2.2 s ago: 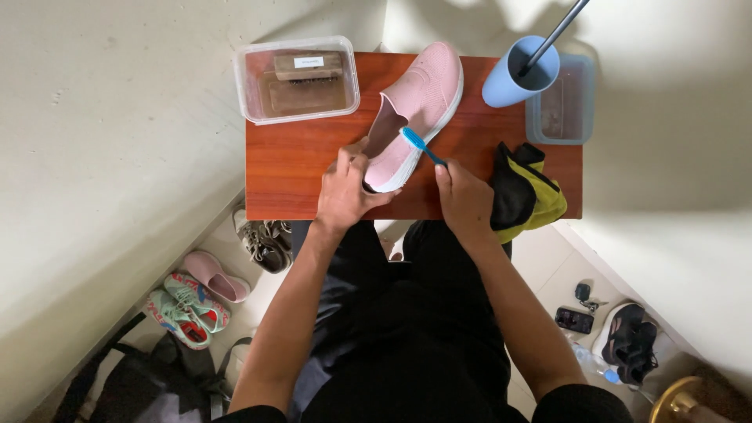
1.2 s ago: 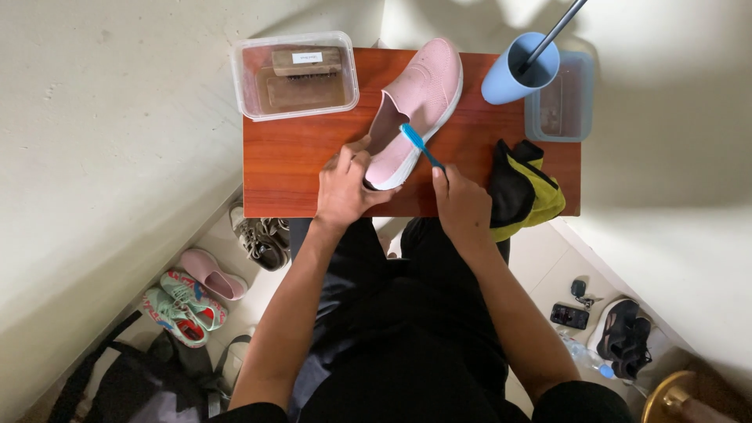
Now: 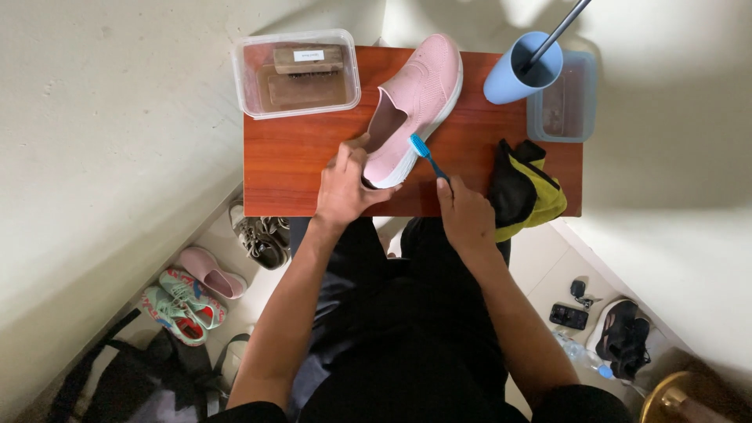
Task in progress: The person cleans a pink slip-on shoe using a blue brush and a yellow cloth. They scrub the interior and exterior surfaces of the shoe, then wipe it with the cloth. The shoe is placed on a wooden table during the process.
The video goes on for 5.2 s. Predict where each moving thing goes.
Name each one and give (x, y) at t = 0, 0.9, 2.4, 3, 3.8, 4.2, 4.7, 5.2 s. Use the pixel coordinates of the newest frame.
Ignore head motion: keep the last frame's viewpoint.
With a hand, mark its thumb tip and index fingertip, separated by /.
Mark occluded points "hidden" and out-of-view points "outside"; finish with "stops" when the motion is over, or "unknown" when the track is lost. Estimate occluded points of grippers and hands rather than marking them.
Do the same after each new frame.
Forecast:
blue toothbrush: (432, 162) (427, 166) (420, 189) (418, 184) (415, 192) (405, 186) (404, 206) (401, 189)
left hand: (397, 185)/(366, 153) (397, 186)/(365, 154) (404, 178)/(373, 151) (402, 177)/(380, 153) (401, 178)/(383, 157) (403, 180)/(376, 156) (402, 181)/(367, 153) (399, 180)/(369, 156)
right hand: (441, 176)/(451, 204) (435, 178)/(442, 204) (430, 202)/(435, 222) (425, 198)/(432, 223) (422, 202)/(429, 230) (413, 195)/(417, 218) (414, 215)/(418, 230) (409, 200)/(414, 220)

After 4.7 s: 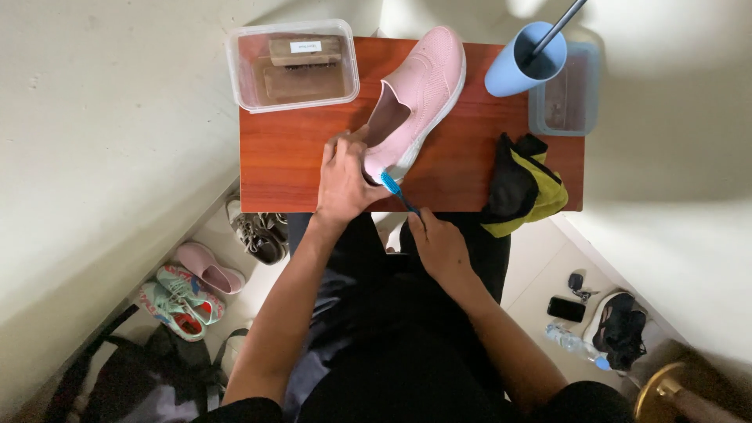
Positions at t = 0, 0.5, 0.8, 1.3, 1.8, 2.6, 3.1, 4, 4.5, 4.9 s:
blue toothbrush: (404, 201) (401, 184) (424, 175) (406, 182) (405, 181) (427, 152) (407, 174) (414, 170) (415, 165) (436, 142)
right hand: (414, 211)/(418, 225) (410, 195)/(414, 215) (432, 184)/(438, 205) (414, 190)/(423, 219) (411, 191)/(420, 216) (432, 167)/(450, 193) (414, 179)/(441, 198) (419, 177)/(443, 198) (420, 177)/(441, 201) (443, 158)/(454, 186)

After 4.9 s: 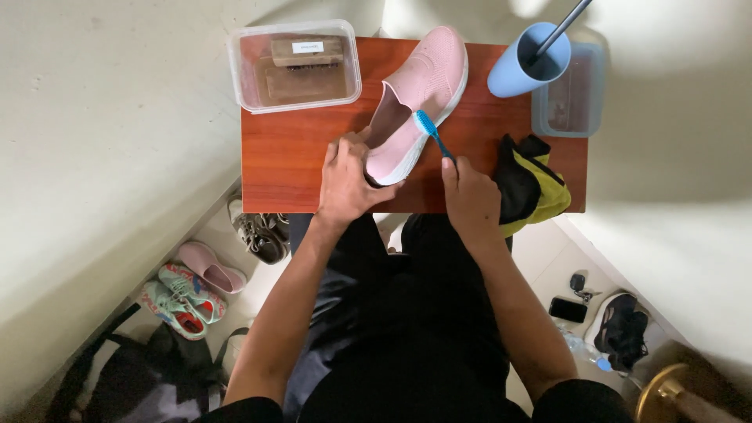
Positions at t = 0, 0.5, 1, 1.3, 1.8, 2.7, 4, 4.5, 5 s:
blue toothbrush: (438, 141) (438, 140) (422, 154) (413, 171) (410, 174) (433, 146) (404, 179) (410, 177) (417, 167)
right hand: (445, 158)/(456, 185) (445, 158)/(457, 187) (429, 167)/(444, 192) (418, 181)/(438, 201) (416, 181)/(440, 199) (440, 163)/(453, 188) (409, 191)/(431, 210) (417, 182)/(443, 204) (423, 175)/(448, 197)

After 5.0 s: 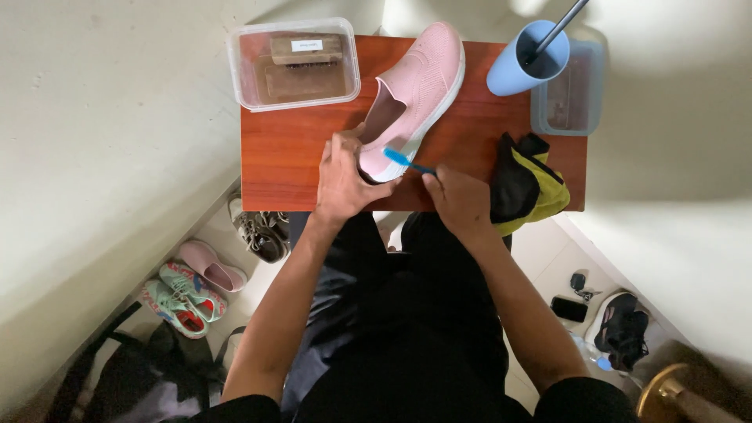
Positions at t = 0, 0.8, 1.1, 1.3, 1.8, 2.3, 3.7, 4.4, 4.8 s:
pink slip-on shoe: (412, 101) (418, 107) (420, 108) (423, 110) (423, 114) stops
blue toothbrush: (415, 166) (431, 147) (411, 173) (466, 127) (545, 81) (567, 74) stops
yellow and black cloth: (528, 182) (528, 182) (528, 182) (528, 182) (528, 182) (528, 182) (596, 182) (536, 189) (523, 192)
left hand: (400, 177)/(361, 146) (404, 174)/(372, 151) (404, 176)/(375, 152) (404, 177)/(380, 154) (407, 185)/(387, 155) (408, 195)/(385, 155) (499, 224)/(491, 225) (502, 157)/(500, 159) (503, 168)/(495, 165)
right hand: (421, 173)/(446, 195) (438, 164)/(450, 193) (420, 183)/(432, 196) (473, 159)/(479, 149) (560, 107)/(565, 91) (556, 84)/(585, 46) (657, 157)/(657, 149) (542, 189)/(528, 193) (485, 187)/(499, 162)

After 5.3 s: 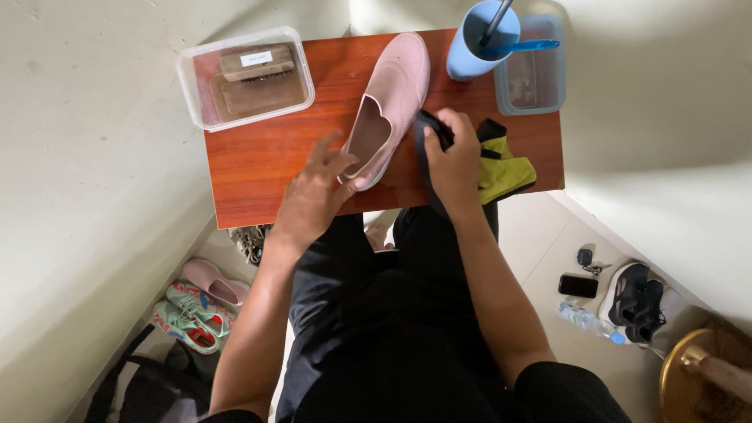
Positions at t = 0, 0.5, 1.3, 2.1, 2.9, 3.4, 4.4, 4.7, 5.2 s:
pink slip-on shoe: (385, 110) (383, 111) (378, 107) (365, 110) (364, 122) (374, 117) (374, 117) (374, 117) (402, 118)
blue toothbrush: (522, 46) (522, 46) (522, 46) (522, 46) (522, 46) (522, 46) (522, 46) (537, 67) (515, 70)
yellow and black cloth: (488, 167) (469, 177) (454, 179) (458, 177) (463, 177) (464, 173) (521, 167) stops
left hand: (360, 184)/(355, 166) (347, 169)/(354, 163) (332, 157)/(336, 153) (307, 156)/(323, 151) (312, 161)/(316, 167) (354, 173)/(352, 161) (479, 72)/(491, 40) (472, 57)/(480, 44) (409, 95)/(396, 63)
right hand: (427, 130)/(434, 114) (391, 157)/(380, 126) (361, 204)/(345, 196) (396, 147)/(390, 132) (488, 154)/(486, 139) (444, 202)/(472, 157) (542, 39)/outside (562, 67)/(558, 72) (537, 115)/(528, 100)

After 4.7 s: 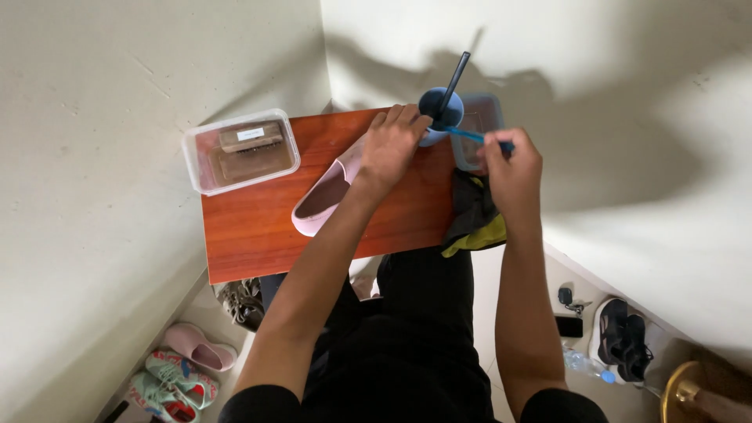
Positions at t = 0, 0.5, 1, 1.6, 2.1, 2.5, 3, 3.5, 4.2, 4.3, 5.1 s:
pink slip-on shoe: (335, 186) (363, 182) (346, 188) (336, 191) (340, 189) (337, 201) (334, 205) (329, 210) (331, 202) (330, 202) (328, 177)
blue toothbrush: (472, 136) (458, 138) (402, 187) (361, 230) (370, 226) (381, 199) (374, 198) (392, 219) (392, 175) (381, 192) (383, 191)
left hand: (421, 132)/(425, 121) (372, 163)/(360, 139) (346, 172)/(331, 149) (339, 172)/(335, 146) (340, 174)/(341, 146) (339, 177)/(341, 150) (339, 175)/(336, 151) (340, 182)/(327, 155) (338, 238)/(325, 179) stops
right hand: (487, 136)/(485, 140) (477, 174)/(470, 162) (413, 221)/(411, 211) (372, 266)/(368, 235) (381, 263)/(377, 233) (382, 239)/(384, 211) (368, 234)/(371, 210) (398, 253)/(388, 244) (402, 197)/(402, 185) (387, 208)/(393, 213) (388, 195)/(394, 204)

